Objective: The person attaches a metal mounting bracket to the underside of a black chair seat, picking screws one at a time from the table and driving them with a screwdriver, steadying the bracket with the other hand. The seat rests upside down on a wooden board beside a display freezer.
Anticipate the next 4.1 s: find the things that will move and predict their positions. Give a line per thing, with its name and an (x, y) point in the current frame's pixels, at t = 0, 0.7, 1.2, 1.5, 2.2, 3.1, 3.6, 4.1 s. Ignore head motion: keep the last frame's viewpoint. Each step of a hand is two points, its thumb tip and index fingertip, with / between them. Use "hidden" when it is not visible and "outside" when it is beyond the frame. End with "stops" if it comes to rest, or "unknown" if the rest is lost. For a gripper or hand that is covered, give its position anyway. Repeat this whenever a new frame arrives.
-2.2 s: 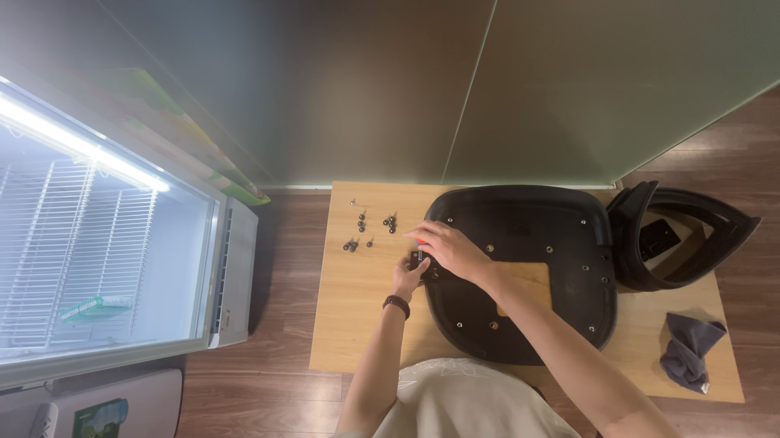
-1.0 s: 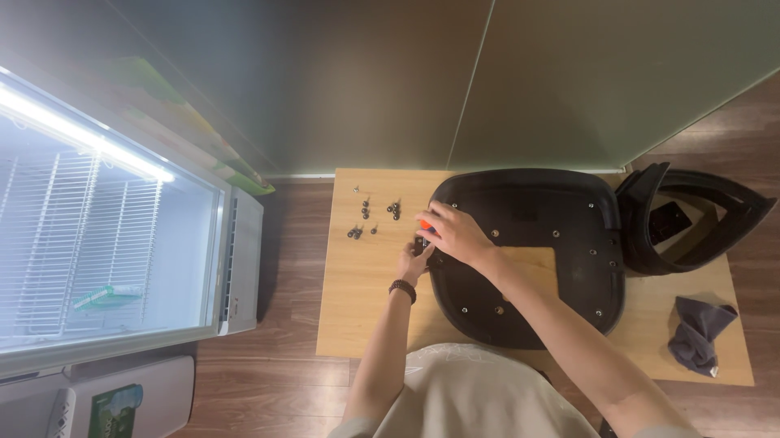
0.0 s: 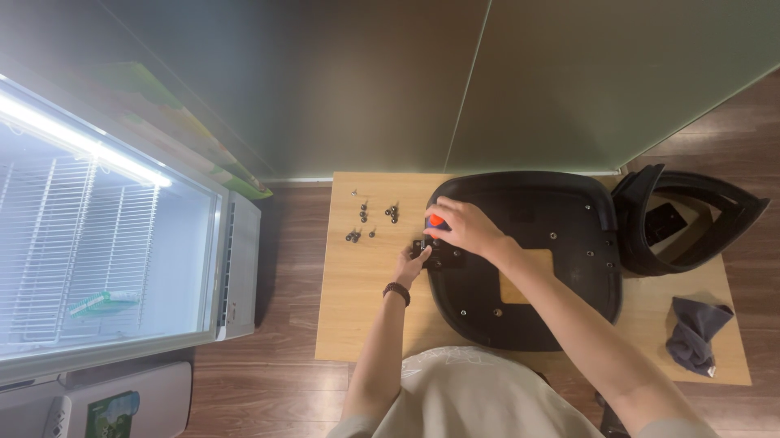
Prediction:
left hand: (431, 247)/(424, 248) (430, 246)/(424, 248) (430, 246)/(416, 245) (429, 247)/(408, 239) (435, 235)/(430, 234) (438, 231)/(432, 207) stops
right hand: (427, 234)/(429, 217) (427, 235)/(416, 220) (412, 230)/(426, 213) (416, 224)/(444, 212) (430, 230)/(429, 214) (427, 231)/(433, 206) stops

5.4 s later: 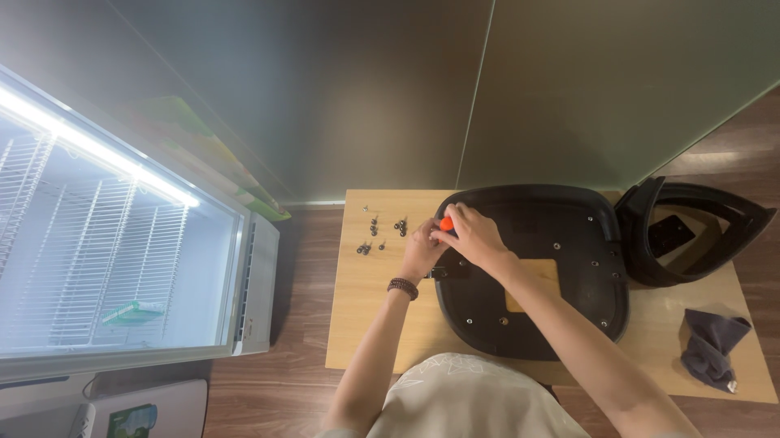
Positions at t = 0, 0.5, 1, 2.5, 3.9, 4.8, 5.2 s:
orange and blue screwdriver: (447, 225) (440, 227) (449, 227) (451, 233) (455, 231) (444, 249) (453, 246)
left hand: (449, 240)/(443, 226) (444, 241)/(439, 225) (450, 242)/(443, 230) (441, 269)/(434, 250) (439, 275)/(424, 265) (443, 275)/(421, 272) (444, 276)/(425, 273)
right hand: (435, 234)/(448, 215) (436, 237)/(439, 218) (437, 234)/(455, 217) (445, 233)/(460, 221) (451, 233)/(460, 220) (439, 258)/(442, 241) (450, 255)/(455, 241)

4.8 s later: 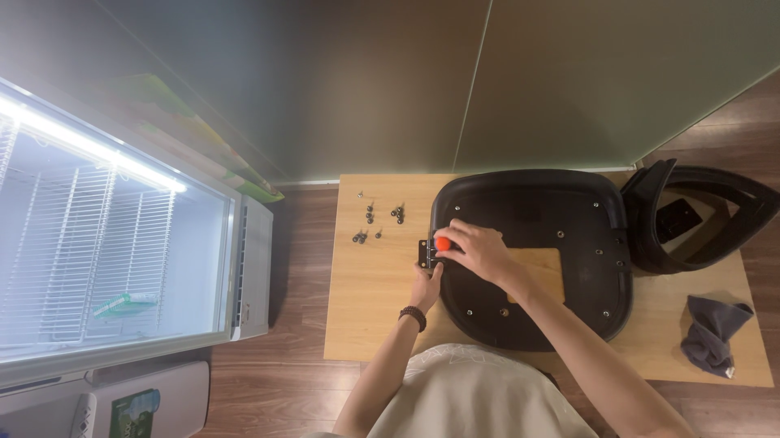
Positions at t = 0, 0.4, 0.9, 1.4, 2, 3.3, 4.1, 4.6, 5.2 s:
orange and blue screwdriver: (442, 245) (452, 241) (443, 227) (446, 233) (441, 236) (443, 232) (447, 237) (443, 233) (439, 235)
left hand: (441, 264)/(418, 260) (442, 264)/(423, 261) (449, 271)/(417, 254) (469, 295)/(443, 261) (467, 296)/(460, 266) stops
right hand: (437, 254)/(440, 236) (449, 250)/(454, 236) (436, 235)/(445, 215) (450, 242)/(431, 228) (444, 239)/(424, 220) (443, 231)/(428, 212) (440, 236)/(437, 216) (439, 229)/(440, 205) (442, 232)/(433, 207)

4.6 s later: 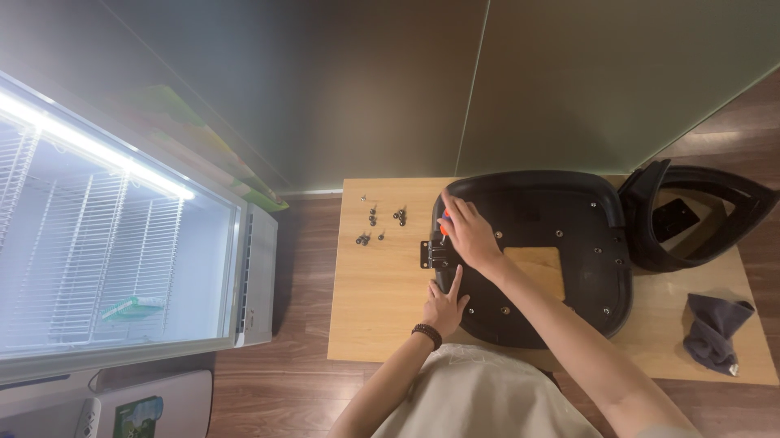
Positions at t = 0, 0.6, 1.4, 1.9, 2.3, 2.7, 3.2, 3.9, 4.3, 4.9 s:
orange and blue screwdriver: (444, 226) (440, 227) (445, 226) (443, 225) (430, 235) (430, 228) (433, 229) (430, 230) (439, 228) (439, 230)
right hand: (440, 222)/(441, 199) (443, 224)/(434, 200) (434, 220)/(440, 212) (436, 227)/(436, 214) (422, 234)/(417, 221) (428, 232)/(417, 221) (430, 231)/(414, 211) (426, 238)/(422, 220) (435, 236)/(432, 224) (434, 241)/(430, 224)

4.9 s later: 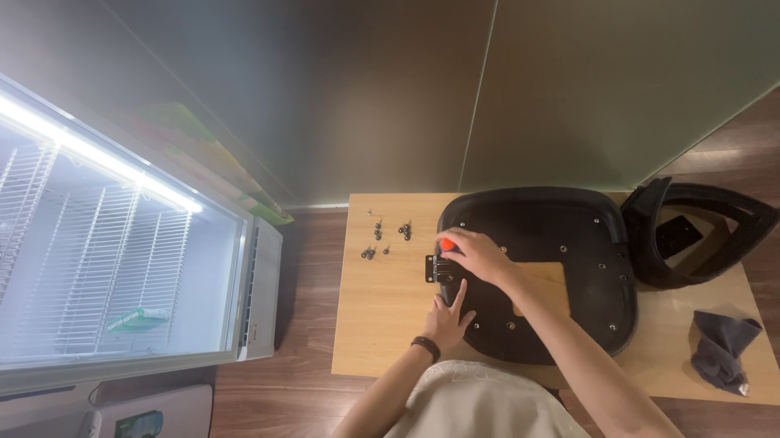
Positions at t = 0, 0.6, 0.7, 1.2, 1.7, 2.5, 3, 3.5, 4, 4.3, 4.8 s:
orange and blue screwdriver: (447, 246) (470, 262) (476, 265) (491, 270) (469, 256) (464, 270) (457, 277) (455, 277) (461, 269) (470, 238) (464, 250)
small black screw: (386, 251) (404, 250) (408, 250) (423, 250) (454, 256) hidden hidden hidden hidden hidden hidden
left hand: (473, 314)/(463, 280) (390, 246)/(390, 236) (390, 249)/(390, 245) (422, 252)/(419, 258) (448, 260)/(454, 260) (441, 276)/(440, 282) (442, 277)/(440, 283) (443, 276)/(440, 283) (436, 276)/(438, 285) (438, 284)/(436, 289) (463, 306)/(446, 305)
right hand: (442, 257)/(438, 240) (472, 270)/(471, 251) (476, 273)/(476, 255) (490, 253)/(491, 244) (455, 263)/(460, 256) (459, 277)/(460, 268) (456, 284)/(453, 271) (447, 285)/(457, 274) (446, 274)/(461, 262) (465, 247)/(469, 232) (463, 254)/(459, 231)

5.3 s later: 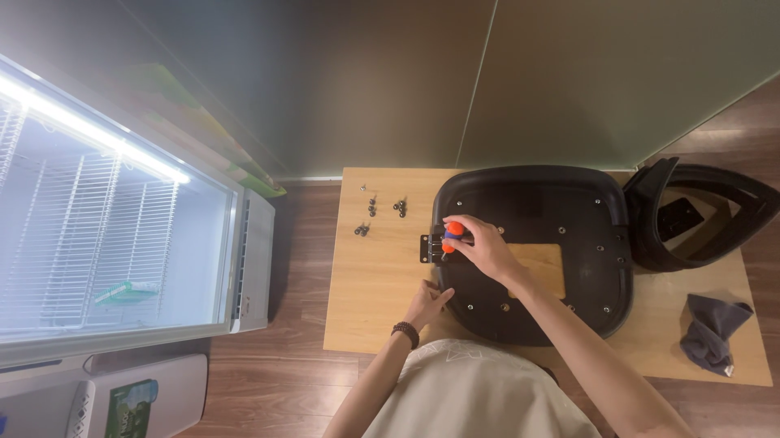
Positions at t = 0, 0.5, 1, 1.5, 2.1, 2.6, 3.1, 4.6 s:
orange and blue screwdriver: (451, 237) (452, 238) (450, 240) (435, 248) (435, 247) (434, 248) (433, 242) (454, 239)
left hand: (452, 291)/(435, 288) (453, 292)/(436, 291) (453, 291)/(437, 291) (452, 291)/(436, 292) (450, 288)/(435, 289) (451, 290)/(436, 292) (452, 277)/(421, 262) (463, 245)/(456, 233)
right hand: (448, 240)/(445, 219) (448, 239)/(447, 218) (445, 243)/(445, 222) (435, 244)/(420, 225) (434, 248)/(423, 232) (434, 250)/(425, 232) (438, 244)/(427, 225) (457, 244)/(459, 236)

